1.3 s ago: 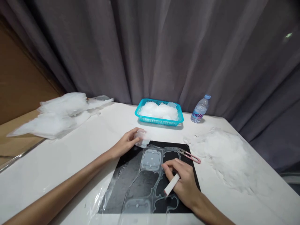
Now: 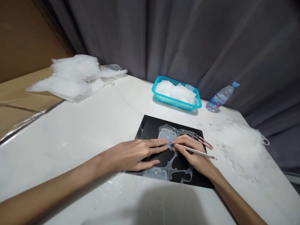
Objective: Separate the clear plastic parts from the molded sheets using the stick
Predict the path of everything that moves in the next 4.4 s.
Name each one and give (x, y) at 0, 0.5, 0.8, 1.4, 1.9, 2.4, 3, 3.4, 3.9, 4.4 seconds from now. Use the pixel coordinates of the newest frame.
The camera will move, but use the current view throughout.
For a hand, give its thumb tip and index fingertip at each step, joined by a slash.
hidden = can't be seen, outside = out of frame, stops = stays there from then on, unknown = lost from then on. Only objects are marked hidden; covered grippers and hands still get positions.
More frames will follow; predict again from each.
white flat stick: (195, 151) (192, 155) (192, 156) (194, 162) (190, 167) (188, 165) (200, 146) (204, 153) (194, 175) (191, 162)
clear plastic part: (167, 137) (167, 137) (167, 137) (167, 137) (167, 137) (167, 137) (171, 130) (176, 131) (166, 144) (164, 140)
clear molded plastic sheet: (170, 164) (170, 164) (170, 164) (170, 164) (170, 164) (170, 164) (171, 160) (172, 156) (170, 160) (172, 158)
left hand: (159, 163)/(174, 148) (160, 161)/(174, 151) (161, 165)/(173, 151) (160, 169)/(169, 149) (158, 167)/(169, 149) (166, 143)/(159, 149) (168, 143)/(161, 149) (167, 136)/(161, 144) (165, 133)/(163, 141) (164, 128)/(162, 137)
right hand: (177, 145)/(172, 145) (173, 151)/(171, 151) (175, 151)/(171, 152) (176, 151)/(172, 153) (173, 151)/(170, 150) (174, 147)/(169, 140) (185, 132)/(182, 134) (184, 139)/(180, 136) (174, 161)/(165, 153) (185, 143)/(179, 141)

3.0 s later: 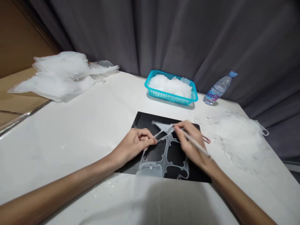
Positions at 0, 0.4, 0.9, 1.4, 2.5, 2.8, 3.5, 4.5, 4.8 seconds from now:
white flat stick: (194, 142) (198, 149) (187, 173) (185, 159) (193, 165) (169, 172) hidden (178, 158) (179, 141)
clear plastic part: (164, 127) (169, 127) (158, 141) (157, 137) (163, 145) (164, 143) (188, 130) (157, 156) (158, 155)
left hand: (161, 141)/(154, 147) (160, 133)/(155, 141) (157, 130)/(156, 139) (156, 125)/(154, 135) (163, 136)/(163, 150) (162, 139)/(164, 147) (159, 136)/(159, 150) (164, 151)/(163, 149) (167, 172)/(172, 176)
right hand: (179, 128)/(175, 130) (178, 135)/(173, 133) (167, 159)/(157, 152) (179, 140)/(173, 137) (181, 143)/(179, 138) (159, 155)/(159, 146) (195, 124)/(196, 131) (166, 149)/(167, 152) (179, 131)/(178, 135)

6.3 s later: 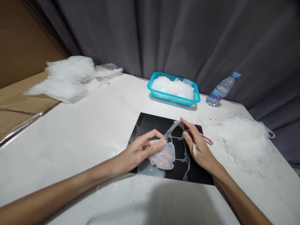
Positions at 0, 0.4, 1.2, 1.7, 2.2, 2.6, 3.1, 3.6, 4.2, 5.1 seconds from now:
white flat stick: (195, 149) (188, 152) (188, 132) (182, 152) (175, 141) (175, 144) (179, 138) (195, 150) (190, 158) (191, 162)
clear plastic part: (162, 154) (164, 152) (162, 143) (160, 139) (159, 138) (161, 85) hidden hidden hidden hidden
clear plastic part: (152, 171) (152, 171) (160, 171) (167, 154) (168, 146) (165, 137) stops
left hand: (168, 143)/(164, 144) (164, 138)/(168, 143) (148, 117)/(169, 133) (147, 115)/(167, 129) (148, 115)/(165, 127) (165, 83)/(163, 81) (161, 166)/(170, 156) (165, 166)/(170, 143) (165, 158)/(168, 140) (165, 159)/(168, 138)
right hand: (184, 133)/(181, 119) (182, 138)/(178, 135) (193, 122)/(191, 125) (177, 142)/(179, 145) (174, 130)/(170, 128) (171, 132)/(168, 121) (177, 127)/(173, 119) (180, 143)/(176, 149) (172, 154)/(170, 155) (174, 154)/(170, 154)

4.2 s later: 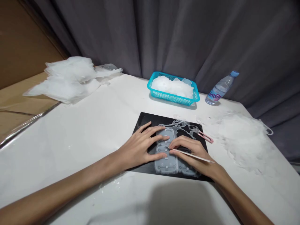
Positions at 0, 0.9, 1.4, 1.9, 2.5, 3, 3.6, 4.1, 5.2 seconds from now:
white flat stick: (191, 156) (192, 159) (192, 160) (190, 161) (190, 163) (192, 171) (210, 133) (202, 164) (192, 148)
clear plastic part: (165, 137) (165, 137) (165, 137) (165, 137) (165, 137) (165, 137) (183, 123) (158, 139) (160, 150)
clear molded plastic sheet: (177, 155) (177, 155) (177, 155) (177, 155) (177, 155) (177, 155) (171, 148) (169, 148) (172, 150)
left hand: (167, 157)/(169, 138) (166, 157)/(169, 137) (167, 158)/(170, 137) (167, 158)/(170, 137) (166, 158)/(170, 136) (168, 149)/(155, 136) (162, 142)/(154, 148) (167, 135)/(166, 132) (170, 152)/(163, 152)
right hand: (173, 152)/(171, 153) (175, 152)/(171, 153) (174, 152)/(171, 152) (172, 151)/(169, 152) (172, 152)/(169, 152) (171, 150)/(164, 140) (195, 118)/(191, 120) (177, 151)/(164, 146) (178, 135)/(171, 129)

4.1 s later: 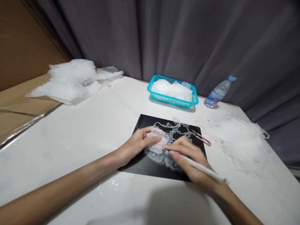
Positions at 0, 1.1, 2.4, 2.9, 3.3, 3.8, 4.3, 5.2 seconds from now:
white flat stick: (199, 166) (191, 150) (192, 149) (184, 157) (180, 137) (186, 161) (185, 157) (183, 155)
clear plastic part: (157, 141) (159, 152) (164, 161) (161, 157) (166, 159) (162, 144) (160, 139) (162, 134)
left hand: (166, 137)/(165, 135) (169, 154)/(162, 154) (167, 155)/(162, 157) (169, 156)/(164, 157) (165, 158)/(165, 161) (164, 135)/(166, 139) (148, 117)/(165, 130) (148, 112)/(167, 124)
right hand: (175, 154)/(163, 148) (176, 137)/(170, 131) (179, 136)/(181, 141) (172, 151)/(172, 158) (181, 129)/(179, 134) (175, 159)/(178, 150) (182, 151)/(172, 141) (183, 148)/(181, 151)

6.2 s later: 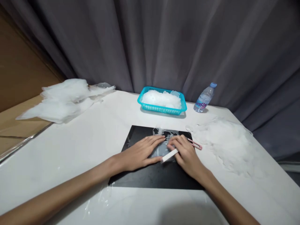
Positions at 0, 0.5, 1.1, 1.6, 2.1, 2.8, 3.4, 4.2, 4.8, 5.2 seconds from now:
white flat stick: (170, 155) (192, 153) (189, 160) (186, 165) (189, 166) (187, 169) (186, 168) (186, 166) (186, 166) (186, 170)
clear molded plastic sheet: (163, 145) (154, 142) stops
left hand: (164, 161)/(169, 141) (158, 169)/(166, 158) (158, 176)/(167, 159) (159, 175)/(166, 159) (158, 175)/(165, 158) (158, 177)/(165, 159) stops
right hand: (171, 146)/(168, 149) (173, 149)/(171, 153) (170, 157)/(167, 158) (168, 160)/(164, 160) (171, 161)/(168, 161) (170, 162)/(165, 161) stops

